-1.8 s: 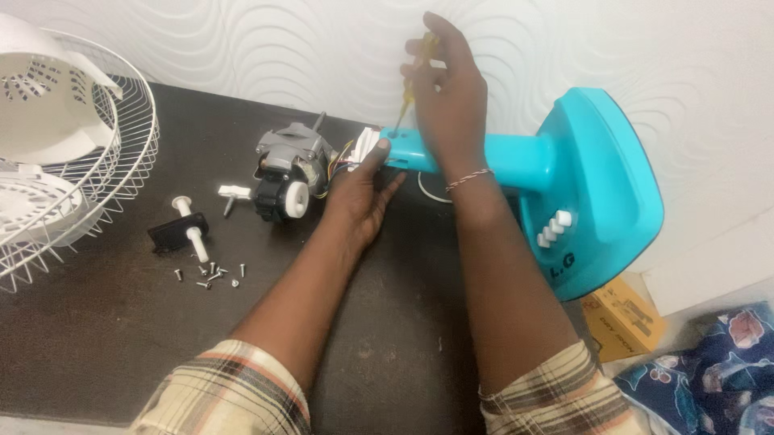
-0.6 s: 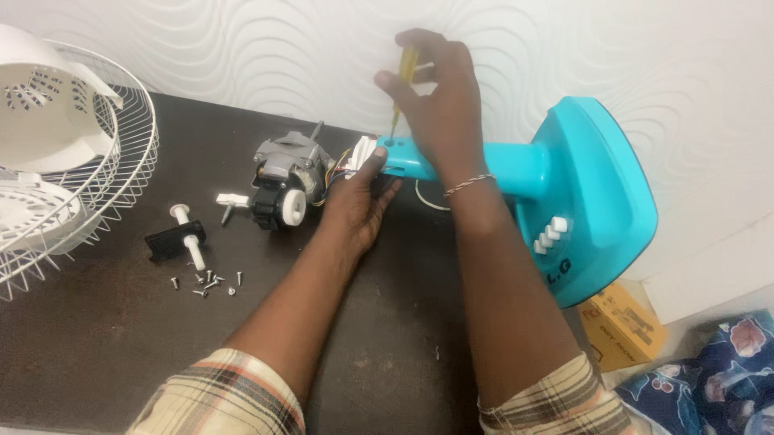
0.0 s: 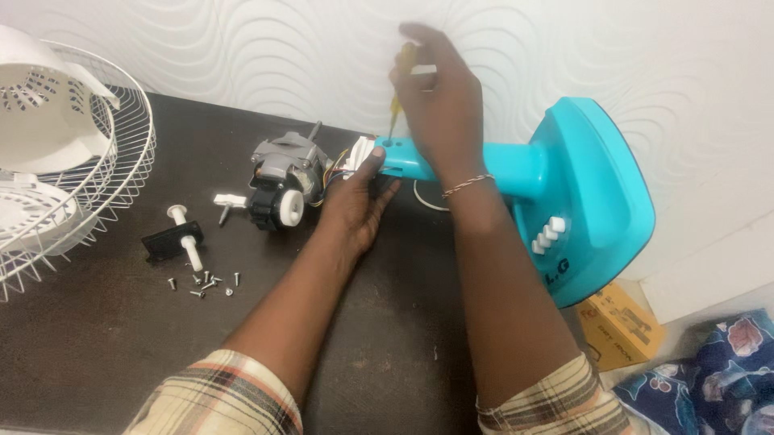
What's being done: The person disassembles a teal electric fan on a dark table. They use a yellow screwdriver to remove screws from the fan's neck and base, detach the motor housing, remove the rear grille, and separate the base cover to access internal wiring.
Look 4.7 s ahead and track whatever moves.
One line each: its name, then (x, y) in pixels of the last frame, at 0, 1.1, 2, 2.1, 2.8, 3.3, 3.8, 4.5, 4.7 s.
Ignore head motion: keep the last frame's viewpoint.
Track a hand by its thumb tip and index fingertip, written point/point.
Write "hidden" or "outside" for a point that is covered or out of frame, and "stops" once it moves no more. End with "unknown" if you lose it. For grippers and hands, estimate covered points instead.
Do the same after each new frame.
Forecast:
left hand: (380, 152)/(376, 146) (379, 152)/(373, 143) (379, 152)/(375, 143) (380, 152)/(376, 143) (380, 152)/(375, 145) (379, 151)/(373, 145) (377, 150)/(385, 152) (357, 143)/(371, 147) (359, 155)/(363, 156)
right hand: (396, 77)/(408, 33) (397, 66)/(403, 44) (401, 64)/(401, 28) (395, 66)/(398, 40) (396, 71)/(402, 30) (397, 58)/(399, 19) (375, 71)/(384, 35) (398, 65)/(390, 39) (408, 56)/(407, 23)

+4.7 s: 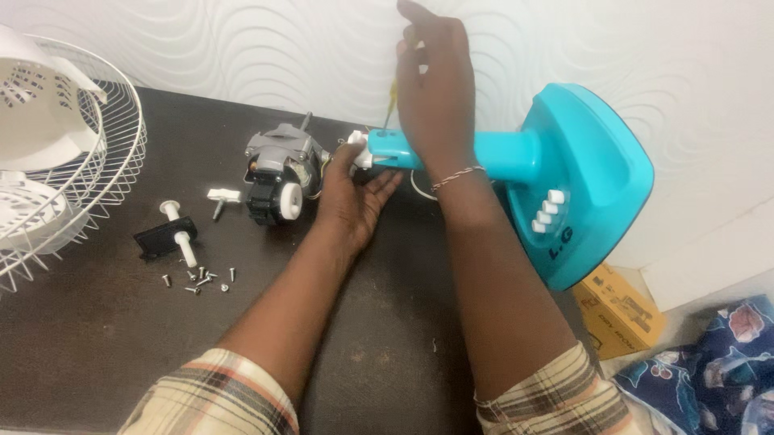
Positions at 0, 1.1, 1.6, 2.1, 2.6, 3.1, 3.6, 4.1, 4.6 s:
yellow screwdriver: (394, 87) (389, 84) (430, 107) (467, 128) (458, 126) (454, 137) (447, 134) (416, 140) (360, 221)
teal fan stand with base: (539, 167) (540, 156) (532, 163) (522, 154) (526, 155) (532, 161) (533, 153) (528, 158) (528, 158)
grey fan motor assembly: (284, 169) (284, 169) (284, 169) (284, 169) (284, 169) (284, 169) (284, 169) (284, 169) (262, 154)
left hand: (356, 148)/(359, 149) (419, 201)/(372, 162) (418, 198)/(372, 165) (415, 188)/(368, 154) (411, 204)/(367, 163) (337, 324)/(332, 251) (282, 269)/(277, 212) (246, 194)/(253, 165) (366, 150)/(365, 137)
right hand: (404, 44)/(402, 9) (392, 45)/(392, 19) (471, 94)/(460, 59) (457, 123)/(451, 103) (448, 119)/(443, 105) (443, 124)/(438, 110) (437, 125)/(434, 109) (408, 142)/(408, 128) (361, 229)/(360, 199)

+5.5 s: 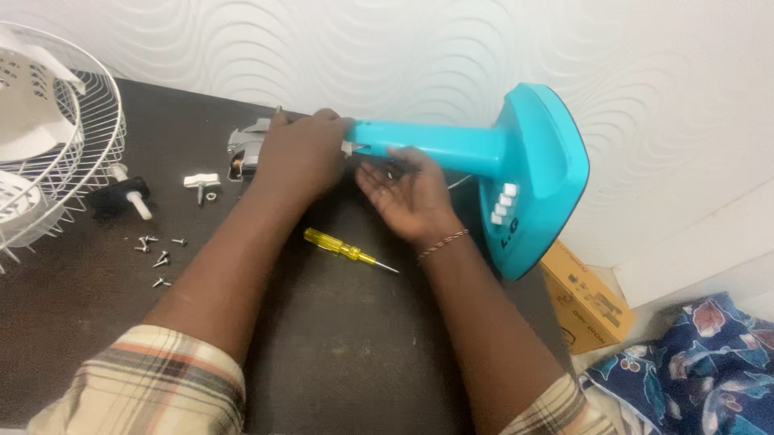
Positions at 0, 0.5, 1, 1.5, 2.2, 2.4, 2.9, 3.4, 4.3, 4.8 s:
teal fan stand with base: (498, 157) (507, 158) (504, 157) (509, 158) (514, 157) (514, 158) (509, 158) (507, 160) (509, 159) (522, 163)
grey fan motor assembly: (252, 150) (251, 148) (246, 149) (245, 150) (264, 160) stops
left hand: (340, 152)/(348, 135) (343, 154)/(351, 128) (339, 156)/(350, 132) (361, 142)/(355, 96) (362, 125)/(375, 110) (362, 125)/(375, 106) (327, 83)/(330, 66) (208, 130)/(196, 127) (344, 148)/(331, 118) (337, 170)/(318, 158)
right hand: (394, 147)/(379, 151) (405, 126)/(380, 143) (403, 121)/(368, 139) (395, 130)/(368, 135) (395, 130)/(375, 136) (397, 129)/(369, 135) (394, 132)/(373, 140) (392, 130)/(367, 141) (396, 128)/(375, 136) (410, 133)/(395, 139)

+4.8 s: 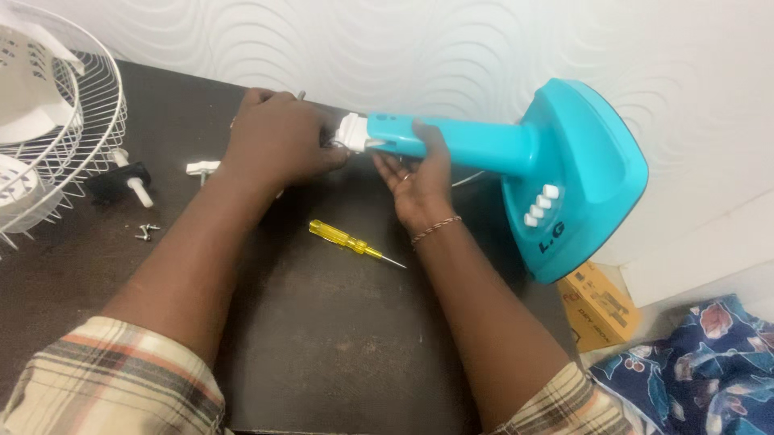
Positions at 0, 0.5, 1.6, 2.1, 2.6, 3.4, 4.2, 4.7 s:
teal fan stand with base: (535, 155) (566, 151) (551, 129) (554, 127) (574, 139) (553, 125) (535, 122) (509, 122)
left hand: (342, 157)/(323, 145) (330, 150)/(314, 128) (388, 106)/(387, 103) (390, 111)/(395, 105) (326, 60)/(328, 67) (371, 88)/(321, 15) (402, 128)/(389, 112) (362, 108)/(369, 101)
right hand: (418, 121)/(403, 127) (459, 116)/(443, 112) (491, 108)/(448, 97) (508, 97)/(459, 90) (549, 95)/(500, 87) (506, 118)/(458, 105) (443, 119)/(403, 119) (415, 119)/(391, 125)

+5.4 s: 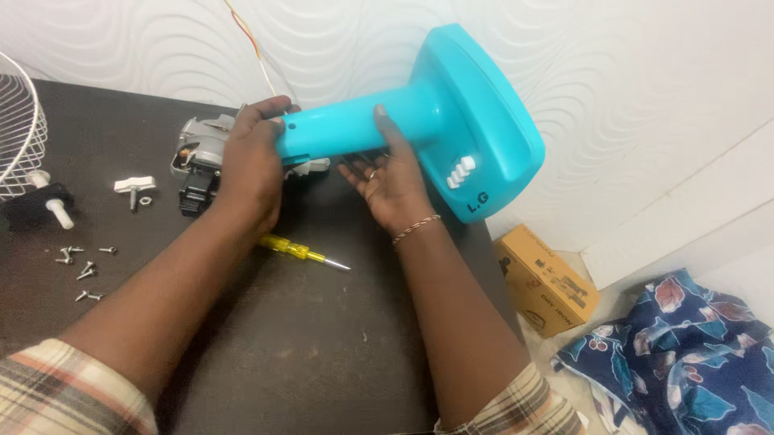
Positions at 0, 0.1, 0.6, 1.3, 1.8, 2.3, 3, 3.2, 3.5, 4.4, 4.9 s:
teal fan stand with base: (433, 118) (432, 118) (433, 119) (434, 121) (434, 120) (431, 116) (433, 118) (429, 112) (434, 115) (449, 118) (445, 117)
right hand: (380, 110)/(372, 118) (381, 111)/(369, 121) (379, 110)/(367, 122) (381, 109)/(359, 125) (380, 109)/(360, 125) (350, 117)/(340, 174) (330, 127)/(345, 162) (411, 196)/(415, 213) (645, 238)/(627, 253) (448, 286)/(447, 288) (455, 283)/(454, 284)

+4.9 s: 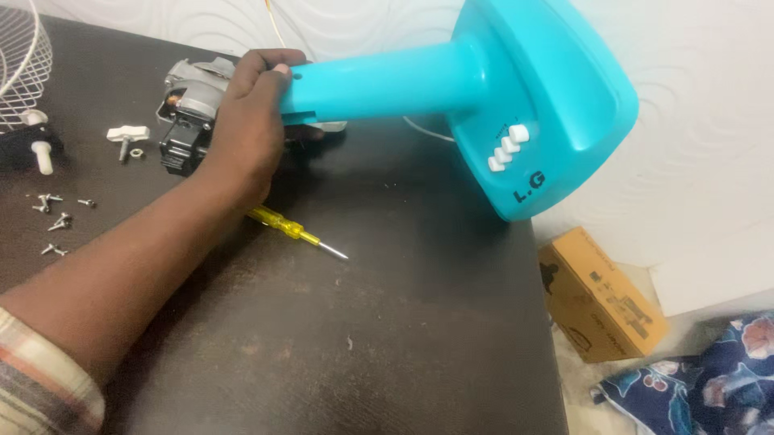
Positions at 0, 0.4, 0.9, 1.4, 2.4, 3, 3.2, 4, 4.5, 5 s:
teal fan stand with base: (484, 87) (474, 91) (470, 89) (465, 94) (346, 67) (304, 67) (312, 70) (308, 66) (285, 61) (285, 61)
black slotted base cover: hidden hidden (647, 175) (735, 106) (538, 117) (525, 112) (516, 110) (497, 87) (532, 61) (418, 65)
left hand: (283, 72)/(303, 61) (283, 72)/(302, 66) (292, 74)/(310, 65) (292, 71)/(311, 63) outside (165, 26)/(145, 25) (187, 32)/(152, 22) (173, 32)/(181, 41) outside (280, 114)/(291, 143)
right hand: (482, 283)/(481, 283) (525, 272)/(527, 268) (678, 234)/(712, 212) outside (602, 149)/(620, 122) (582, 155)/(601, 125) (567, 153)/(584, 121) (517, 164)/(513, 117) (565, 153)/(604, 106) (551, 173)/(593, 113)

